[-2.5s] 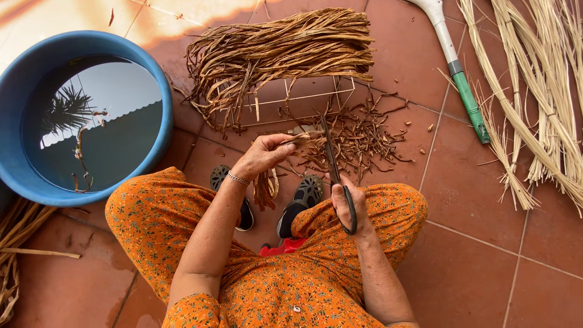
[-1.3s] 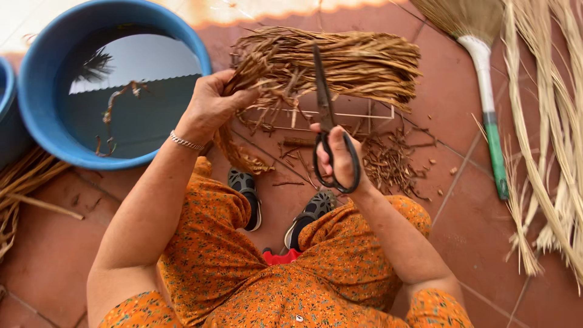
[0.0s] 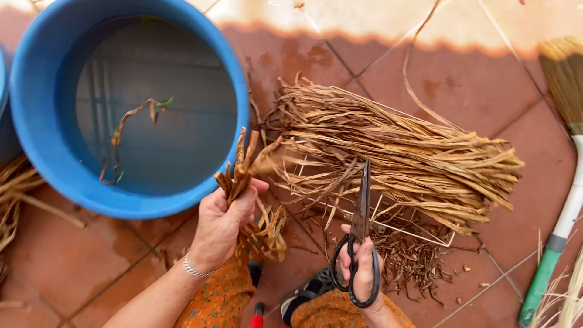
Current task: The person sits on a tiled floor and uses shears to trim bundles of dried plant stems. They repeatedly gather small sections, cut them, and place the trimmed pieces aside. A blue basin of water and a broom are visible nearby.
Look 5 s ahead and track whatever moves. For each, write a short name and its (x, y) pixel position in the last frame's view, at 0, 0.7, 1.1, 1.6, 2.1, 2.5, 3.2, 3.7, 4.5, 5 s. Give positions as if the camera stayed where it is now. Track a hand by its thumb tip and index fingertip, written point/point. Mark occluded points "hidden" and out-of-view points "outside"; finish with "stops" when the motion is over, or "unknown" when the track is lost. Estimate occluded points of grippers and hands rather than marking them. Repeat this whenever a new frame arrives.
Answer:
black-handled metal shears: (360, 232) (320, 246) (295, 244) (296, 256) (323, 281) (385, 293) (385, 295) (393, 298) (396, 306) (391, 300)
small bundle of dried brown stems: (248, 205) (150, 283) (180, 293) (179, 288) (180, 282) stops
thick bundle of dried tan stems: hidden hidden hidden hidden hidden hidden (364, 150) (366, 153) (413, 211) (381, 217)
left hand: (252, 196)/(262, 191) outside outside outside (262, 233)/(257, 220) (351, 200)/(358, 145) (360, 163)/(362, 141) (360, 161)/(366, 155) (452, 221)/(448, 226) (423, 233)/(421, 225)
right hand: (370, 241)/(344, 227) (315, 252)/(311, 246) (291, 251)/(289, 248) (290, 266)/(289, 257) (318, 289)/(312, 276) (382, 299)/(371, 283) (384, 299)/(371, 285) (393, 302)/(379, 289) (402, 304)/(386, 307) (382, 293)/(381, 297)

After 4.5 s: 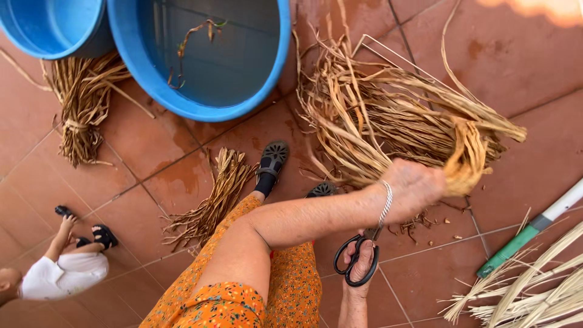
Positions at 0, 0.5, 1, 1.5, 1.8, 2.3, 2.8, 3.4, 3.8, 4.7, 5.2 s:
black-handled metal shears: (366, 241) (366, 237) (362, 230) (361, 207) (379, 202) (427, 231) (391, 217) (394, 217) (419, 218) (419, 172) (427, 167)
thick bundle of dried tan stems: (401, 169) (371, 168) (403, 165) (375, 160) (362, 171) (419, 183) (395, 129) (401, 135) (411, 129) (356, 140) (303, 122)
left hand: (432, 185)/(427, 188) (402, 188)/(403, 182) (410, 187)/(415, 181) (363, 181)/(370, 169) (337, 187)/(335, 174) (355, 183)/(390, 165) (350, 134)/(359, 120) (410, 149)/(420, 124) (421, 144)/(421, 135) (468, 162)/(468, 138) (423, 150)/(407, 122)
right hand: (370, 240)/(358, 239) (359, 229)/(359, 233) (353, 223)/(355, 226) (347, 210)/(351, 198) (368, 187)/(374, 174) (423, 219)/(438, 223) (385, 226)/(396, 218) (389, 228)/(401, 214) (408, 227)/(424, 213) (413, 182)/(428, 171) (423, 180)/(438, 166)

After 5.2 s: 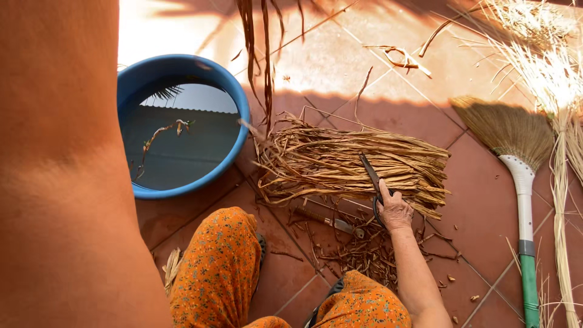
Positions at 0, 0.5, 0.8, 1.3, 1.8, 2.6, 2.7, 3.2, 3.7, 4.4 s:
black-handled metal shears: (375, 186) (463, 233) outside outside (398, 308) (406, 314) (406, 312) (418, 324) (409, 319) (406, 320)
thick bundle of dried tan stems: (260, 46) (353, 101) (493, 256) (376, 259) (364, 249) (372, 256) (373, 256) (372, 263) (386, 263) (381, 269)
left hand: (337, 24)/(324, 28) outside/(536, 21) outside (406, 265)/(416, 251) (380, 268)/(384, 258) (385, 277)/(387, 266) (385, 276)/(386, 266) (387, 279)/(385, 269) (391, 279)/(394, 267) (391, 285)/(392, 276)
right hand: (379, 203)/(382, 179) (465, 245)/(446, 224) outside/(513, 320) outside/(442, 325) outside/(386, 287) outside/(393, 294) outside/(391, 294) outside/(398, 305) outside/(396, 298) outside/(388, 304)

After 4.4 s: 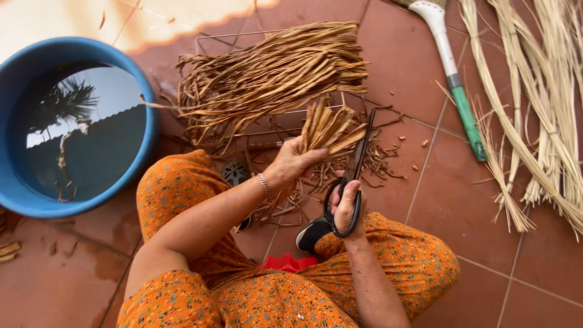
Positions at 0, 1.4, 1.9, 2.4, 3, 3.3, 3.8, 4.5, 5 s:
black-handled metal shears: (352, 175) (353, 179) (355, 180) (346, 177) (347, 177) (346, 176) (339, 178) (346, 178) (338, 178)
thick bundle of dried tan stems: (314, 144) (318, 155) (315, 150) (315, 154) (315, 154) (313, 158) (313, 157) (310, 155) (312, 161)
right hand: (361, 181)/(337, 173) (356, 186)/(343, 175) (359, 193)/(342, 175) (349, 187)/(337, 172) (353, 190)/(338, 174) (348, 188)/(342, 176) (344, 191)/(331, 193) (350, 185)/(329, 180) (343, 188)/(328, 187)

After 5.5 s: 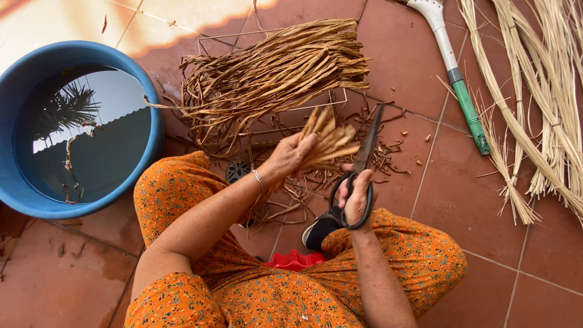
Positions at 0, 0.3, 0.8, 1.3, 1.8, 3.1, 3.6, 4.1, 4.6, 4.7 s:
black-handled metal shears: (360, 169) (358, 171) (320, 170) (319, 178) stops
thick bundle of dried tan stems: (308, 148) (298, 142) (272, 139) (282, 145) (303, 151) (327, 151) (309, 92) (344, 45) (291, 51) (287, 80)
left hand: (313, 137)/(318, 146) (314, 152)/(310, 147) (292, 145)/(290, 136) (298, 154)/(301, 144) (316, 165)/(314, 145) (340, 169)/(337, 167) (351, 73)/(347, 62) outside unknown
right hand: (367, 172)/(342, 169) (350, 166)/(344, 169) (316, 184)/(331, 171) (319, 151)/(321, 151) (300, 143)/(305, 134) (307, 144)/(298, 120) (285, 163)/(283, 149) (364, 133)/(357, 128) (392, 142)/(388, 147) (381, 141)/(379, 136)

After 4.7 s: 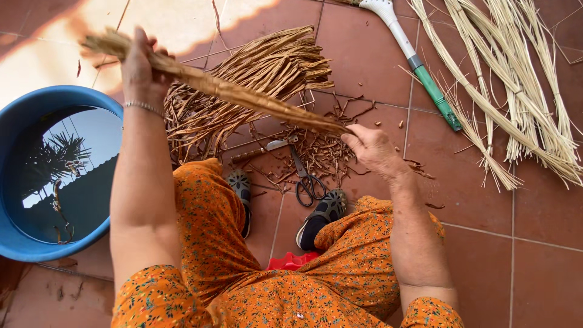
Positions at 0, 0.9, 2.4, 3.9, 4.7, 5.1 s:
black-handled metal shears: (303, 174) (303, 174) (312, 189) (285, 180) (294, 161) (297, 161)
thick bundle of dried tan stems: (246, 98) (258, 147) (236, 125) (219, 122) (219, 131) (211, 133)
left hand: (134, 31)/(150, 42) (293, 137)/(297, 151) (263, 104)/(257, 110) (228, 97)/(238, 108) (207, 127)/(197, 138) (206, 125)/(197, 138)
right hand: (343, 139)/(341, 134) (303, 135)/(301, 119) (304, 195)/(301, 187) (299, 180)/(275, 175) (307, 162)/(282, 155) (308, 162)/(285, 166)

